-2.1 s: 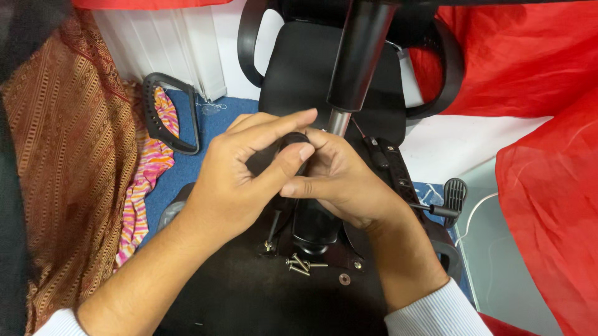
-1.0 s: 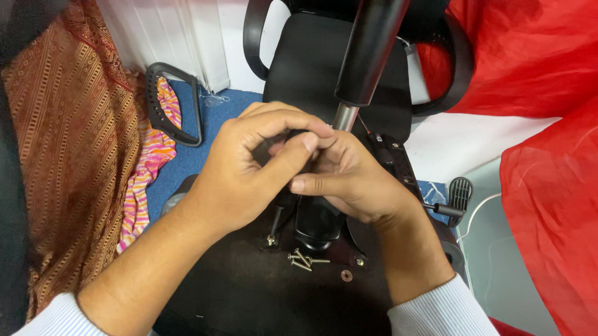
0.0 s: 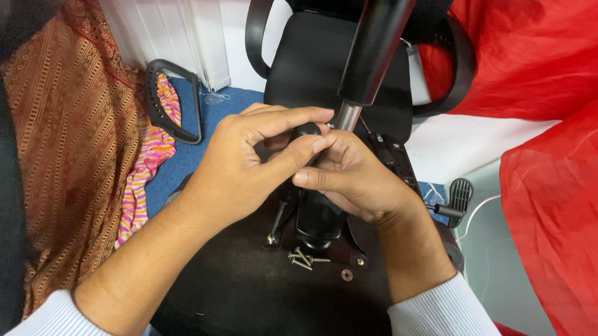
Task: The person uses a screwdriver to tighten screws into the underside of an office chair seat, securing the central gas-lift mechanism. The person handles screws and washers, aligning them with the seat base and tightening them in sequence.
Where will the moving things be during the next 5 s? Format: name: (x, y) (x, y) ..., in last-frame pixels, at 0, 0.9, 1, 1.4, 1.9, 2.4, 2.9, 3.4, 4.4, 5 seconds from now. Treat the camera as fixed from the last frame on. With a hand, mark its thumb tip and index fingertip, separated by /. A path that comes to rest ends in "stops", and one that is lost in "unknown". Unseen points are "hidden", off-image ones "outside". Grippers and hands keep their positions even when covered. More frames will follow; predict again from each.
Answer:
left hand: (318, 146)/(328, 116) (309, 143)/(327, 124) (309, 143)/(328, 123) (300, 140)/(327, 123) (301, 140)/(328, 122) (321, 145)/(324, 115) (317, 140)/(328, 129) (318, 141)/(326, 117) (310, 135)/(328, 112) (317, 137)/(331, 110)
right hand: (295, 173)/(286, 154) (300, 179)/(280, 149) (298, 180)/(279, 151) (294, 180)/(279, 154) (292, 179)/(279, 155) (290, 188)/(281, 157) (303, 179)/(290, 140) (308, 175)/(290, 151) (299, 174)/(282, 147) (299, 179)/(289, 152)

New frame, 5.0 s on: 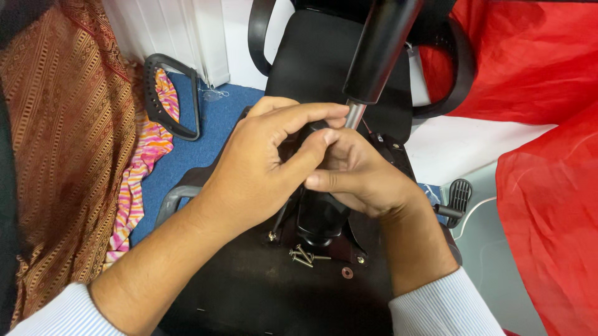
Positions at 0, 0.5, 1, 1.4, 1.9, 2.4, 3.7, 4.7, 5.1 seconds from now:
black screwdriver: (298, 189) (299, 188) (301, 168) (299, 187) (304, 176) (295, 181) (293, 193) (293, 186) (281, 178)
silver screw: (272, 236) (276, 237) (277, 239) (279, 240) (285, 238) (276, 240) (271, 236) (269, 242) (265, 239)
left hand: (326, 137)/(341, 111) (337, 142)/(341, 108) (334, 146)/(340, 122) (320, 133)/(334, 114) (325, 133)/(340, 115) (319, 137)/(331, 110) (330, 152)/(339, 127) (314, 147)/(337, 122) (294, 142)/(311, 109)
right hand: (305, 178)/(295, 151) (296, 181)/(288, 141) (298, 189)/(291, 140) (306, 170)/(291, 149) (308, 167)/(292, 138) (308, 166)/(289, 142) (299, 185)/(296, 155) (296, 181)/(286, 143) (296, 175)/(283, 144)

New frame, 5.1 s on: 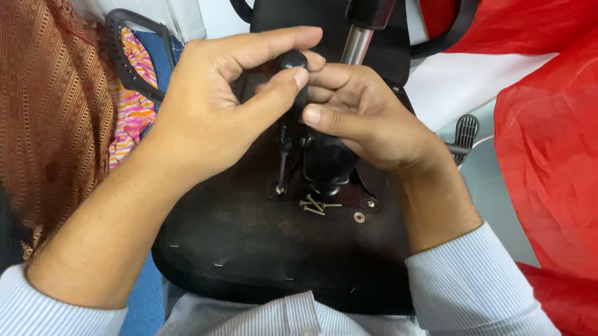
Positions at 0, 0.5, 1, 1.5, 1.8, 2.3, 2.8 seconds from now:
black screwdriver: (289, 123) (288, 127) (308, 123) (312, 114) (308, 125) stops
silver screw: (279, 190) (281, 191) (289, 188) (299, 186) (299, 188) stops
left hand: (302, 77)/(318, 35) (308, 70)/(323, 10) (323, 83)/(339, 56) (330, 80)/(337, 44) (310, 72)/(336, 61) (320, 82)/(340, 54) (325, 85)/(347, 43)
right hand: (305, 118)/(286, 86) (298, 128)/(278, 78) (282, 135)/(283, 82) (290, 123)/(285, 67) (303, 116)/(285, 76) (308, 114)/(286, 72) (311, 117)/(292, 79)

